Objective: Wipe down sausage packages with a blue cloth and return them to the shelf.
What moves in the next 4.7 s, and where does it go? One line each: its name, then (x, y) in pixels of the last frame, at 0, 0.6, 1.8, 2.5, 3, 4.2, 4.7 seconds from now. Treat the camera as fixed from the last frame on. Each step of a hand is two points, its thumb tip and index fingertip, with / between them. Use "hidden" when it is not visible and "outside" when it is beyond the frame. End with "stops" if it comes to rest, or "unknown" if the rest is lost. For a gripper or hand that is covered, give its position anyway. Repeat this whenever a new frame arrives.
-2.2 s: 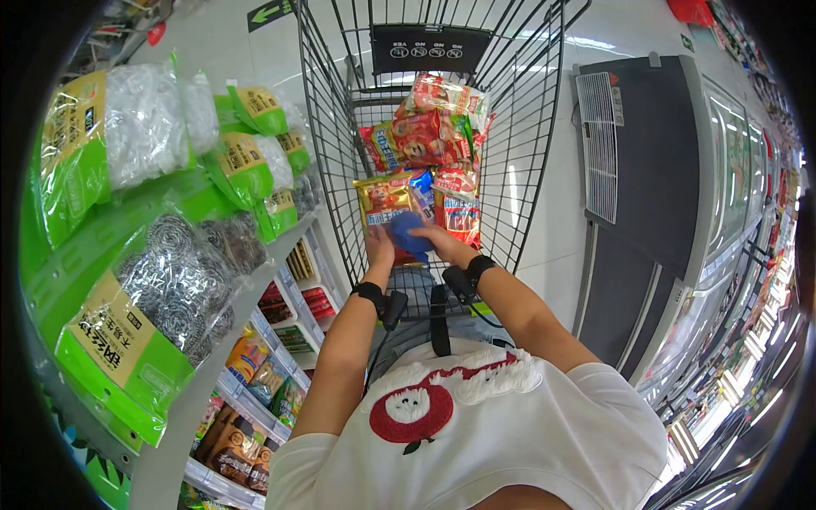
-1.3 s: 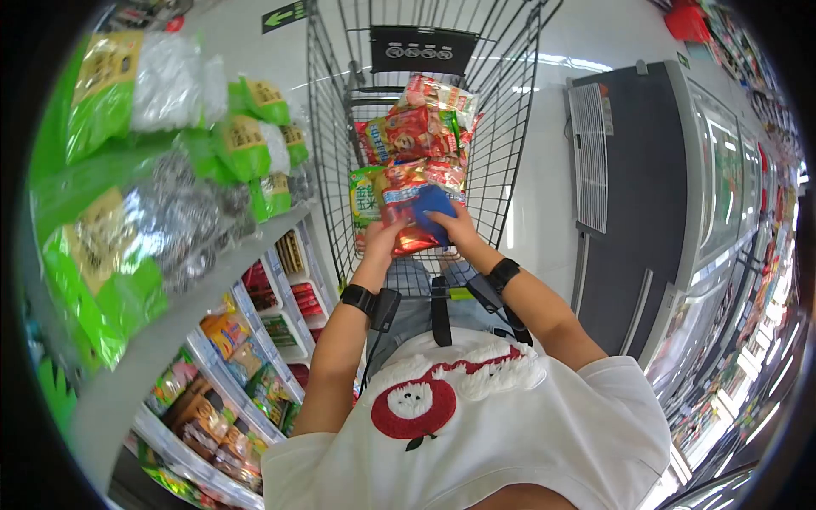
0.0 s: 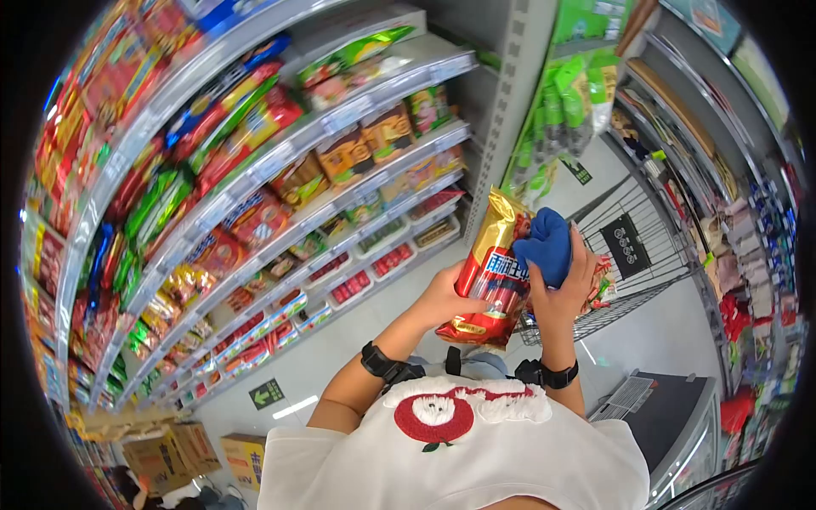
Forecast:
blue cloth: (546, 247) (407, 247) (457, 266) (441, 279) (446, 281) hidden (332, 198)
gold and red sausage pack: (492, 273) (360, 286) (385, 256) (359, 259) (343, 228) (434, 227) (463, 230)
left hand: (488, 308)/(491, 268) (358, 337)/(350, 287) (391, 327)/(370, 283) (368, 327)/(345, 274) (359, 302)/(330, 244) (412, 283)/(409, 224) (334, 241)/(318, 217)
right hand: (538, 264)/(574, 230) (411, 281)/(414, 231) (461, 300)/(470, 251) (443, 285)/(440, 231) (453, 285)/(442, 242) (451, 252)/(448, 213) (469, 262)/(474, 216)

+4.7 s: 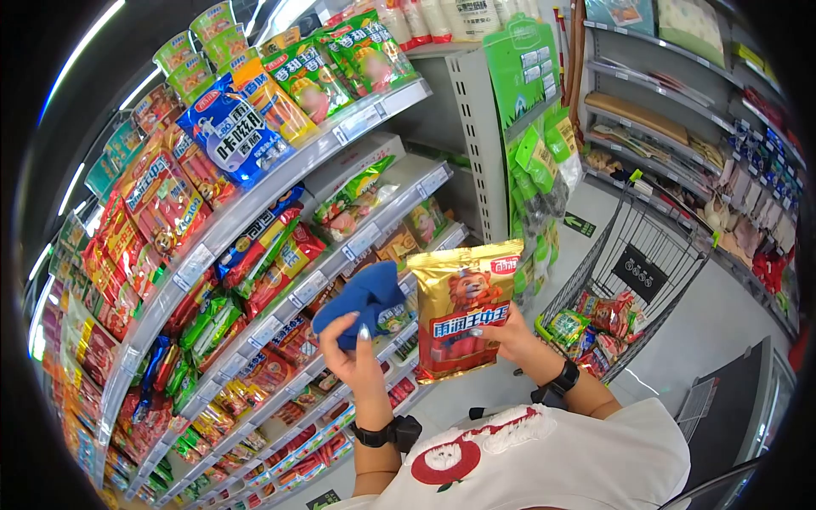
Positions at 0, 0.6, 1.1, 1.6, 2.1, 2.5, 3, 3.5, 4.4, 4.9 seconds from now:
blue cloth: (362, 302) (432, 321) (435, 324) (474, 351) (479, 340) (406, 269) (355, 218) (344, 202) (400, 202) (563, 329)
gold and red sausage pack: (464, 309) (496, 281) (490, 291) (520, 278) (468, 259) (384, 199) (327, 185) (327, 184) (327, 174) hidden
left hand: (369, 332)/(355, 316) (430, 356)/(433, 355) (435, 345)/(436, 355) (491, 336)/(480, 328) (465, 309)/(470, 301) (381, 234)/(391, 229) (324, 208)/(336, 201) (324, 206)/(319, 189) (387, 199)/(374, 180) (566, 322)/(564, 317)
right hand: (473, 330)/(471, 296) (491, 312)/(504, 277) (489, 317)/(499, 284) (531, 282)/(527, 269) (497, 266)/(481, 250) (413, 205)/(401, 195) (337, 165)/(332, 165) (328, 149)/(325, 152) (399, 170)/(389, 165) (558, 342)/(573, 314)

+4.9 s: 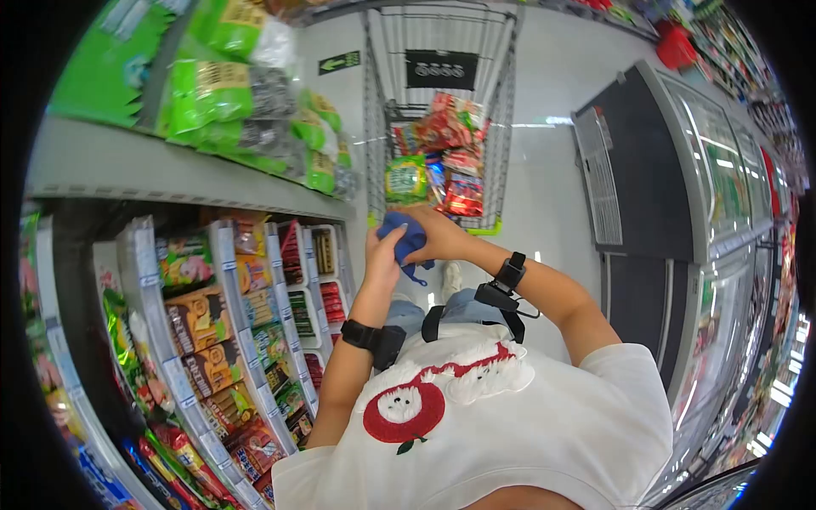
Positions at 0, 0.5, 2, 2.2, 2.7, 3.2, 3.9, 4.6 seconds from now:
blue cloth: (404, 237) (453, 207) (422, 196) (430, 191) (433, 195) (448, 175) (504, 209) (418, 381)
green corn sausage pack: (407, 182) (407, 182) (408, 178) (421, 185) (423, 182) (442, 156) (429, 167) (350, 346)
left hand: (400, 227)/(393, 220) (415, 180)/(413, 179) (399, 181)/(387, 189) (407, 185)/(404, 192) (407, 182)/(404, 194) (432, 159)/(422, 160) (443, 206)/(445, 193) (366, 371)/(396, 362)
right hand: (411, 258)/(400, 212) (455, 215)/(453, 196) (421, 197)/(422, 190) (427, 191)/(428, 185) (432, 192)/(434, 189) (445, 168)/(448, 168) (506, 219)/(507, 178) (423, 396)/(435, 367)

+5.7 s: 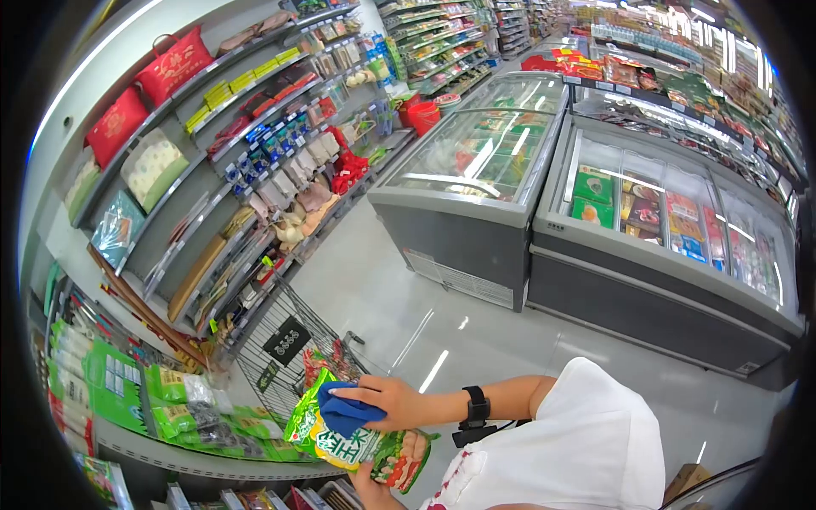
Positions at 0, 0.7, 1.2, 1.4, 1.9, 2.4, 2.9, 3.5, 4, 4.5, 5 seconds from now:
blue cloth: (347, 408) (367, 369) (362, 377) (361, 344) (373, 389) (374, 395) (388, 388) (368, 398) (390, 406) (385, 392) (374, 369)
green corn sausage pack: (351, 435) (354, 405) (329, 400) (359, 391) (360, 385) (359, 391) (351, 399) (367, 399) (365, 405) (363, 412) (361, 420)
left hand: (364, 462)/(352, 442) (370, 427)/(349, 414) (348, 415)/(340, 408) (393, 410)/(364, 396) (401, 405)/(373, 395) (395, 416)/(365, 408) (398, 416)/(365, 408) (405, 427)/(375, 412) unknown
right hand: (365, 424)/(337, 393) (383, 387)/(365, 346) (385, 391)/(357, 358) (376, 367)/(360, 326) (391, 397)/(363, 371) (401, 412)/(366, 386) (402, 395)/(382, 382) (389, 409)/(362, 390) (407, 411)/(386, 404) (404, 398)/(377, 382) (391, 380)/(364, 359)

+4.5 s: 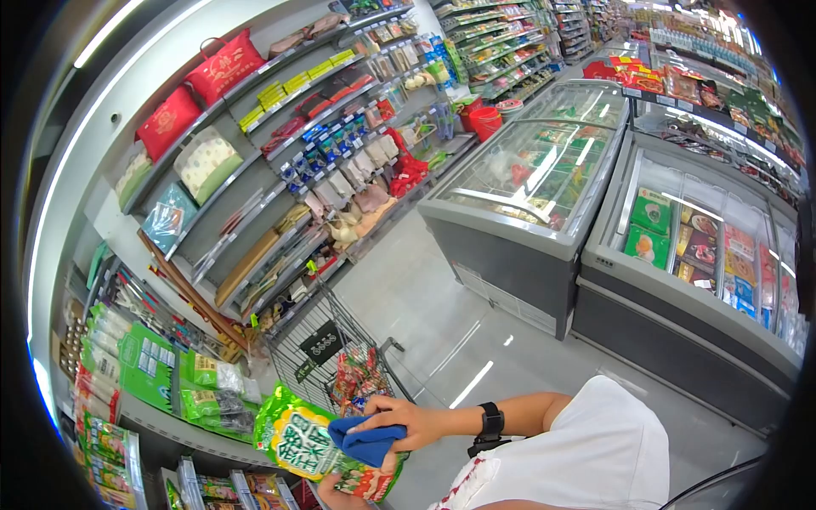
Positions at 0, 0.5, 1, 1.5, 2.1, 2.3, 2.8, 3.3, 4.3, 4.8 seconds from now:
blue cloth: (365, 440) (358, 418) (367, 439) (366, 411) (361, 418) (368, 420) hidden hidden (344, 460) (387, 465)
green corn sausage pack: (355, 443) (350, 450) (323, 456) (339, 451) (346, 450) (349, 446) (357, 438) (358, 440) (355, 433) (352, 426)
right hand: (385, 446)/(357, 431) (374, 430)/(348, 409) (391, 443)/(360, 436) (373, 418)/(357, 398) (374, 429)/(355, 409) (377, 448)/(352, 414) (382, 446)/(366, 430) (389, 450)/(373, 441) (393, 447)/(380, 430) (386, 443)/(376, 426)

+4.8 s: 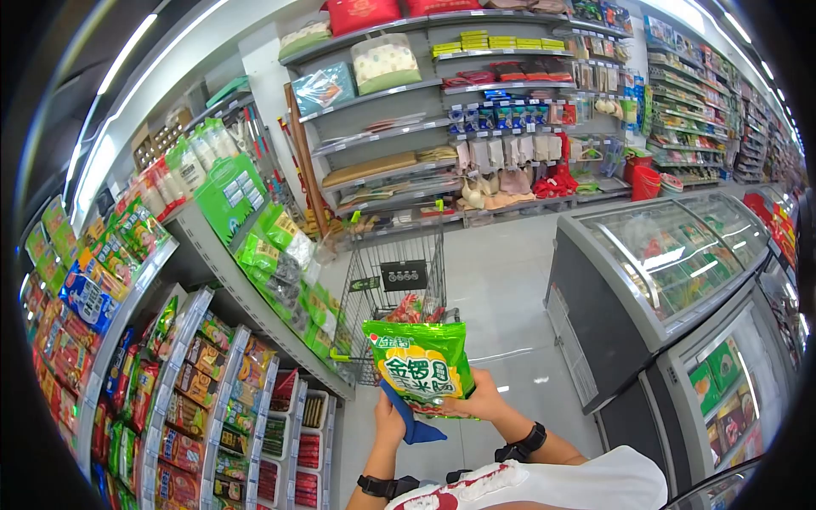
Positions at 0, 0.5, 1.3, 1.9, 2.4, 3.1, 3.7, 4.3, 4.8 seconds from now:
blue cloth: (409, 418) (373, 398) (360, 393) (413, 413) (391, 397) (429, 398) (402, 394) (373, 416) (403, 423)
green corn sausage pack: (422, 368) (409, 389) (421, 379) (429, 355) (416, 368) (487, 327) (459, 345) (413, 382) (435, 362)
left hand: (400, 392)/(396, 378) (353, 373)/(366, 357) (353, 394)/(338, 386) (416, 416)/(400, 399) (398, 408)/(384, 393) (422, 400)/(413, 386) (393, 394)/(388, 385) (359, 394)/(358, 377) (402, 407)/(411, 396)
right hand: (442, 403)/(442, 382) (435, 421)/(430, 387) (434, 409)/(438, 387) (434, 395)/(441, 385) (429, 409)/(432, 393) (478, 371)/(478, 349) (459, 388)/(459, 362) (435, 409)/(428, 387) (458, 387)/(448, 365)

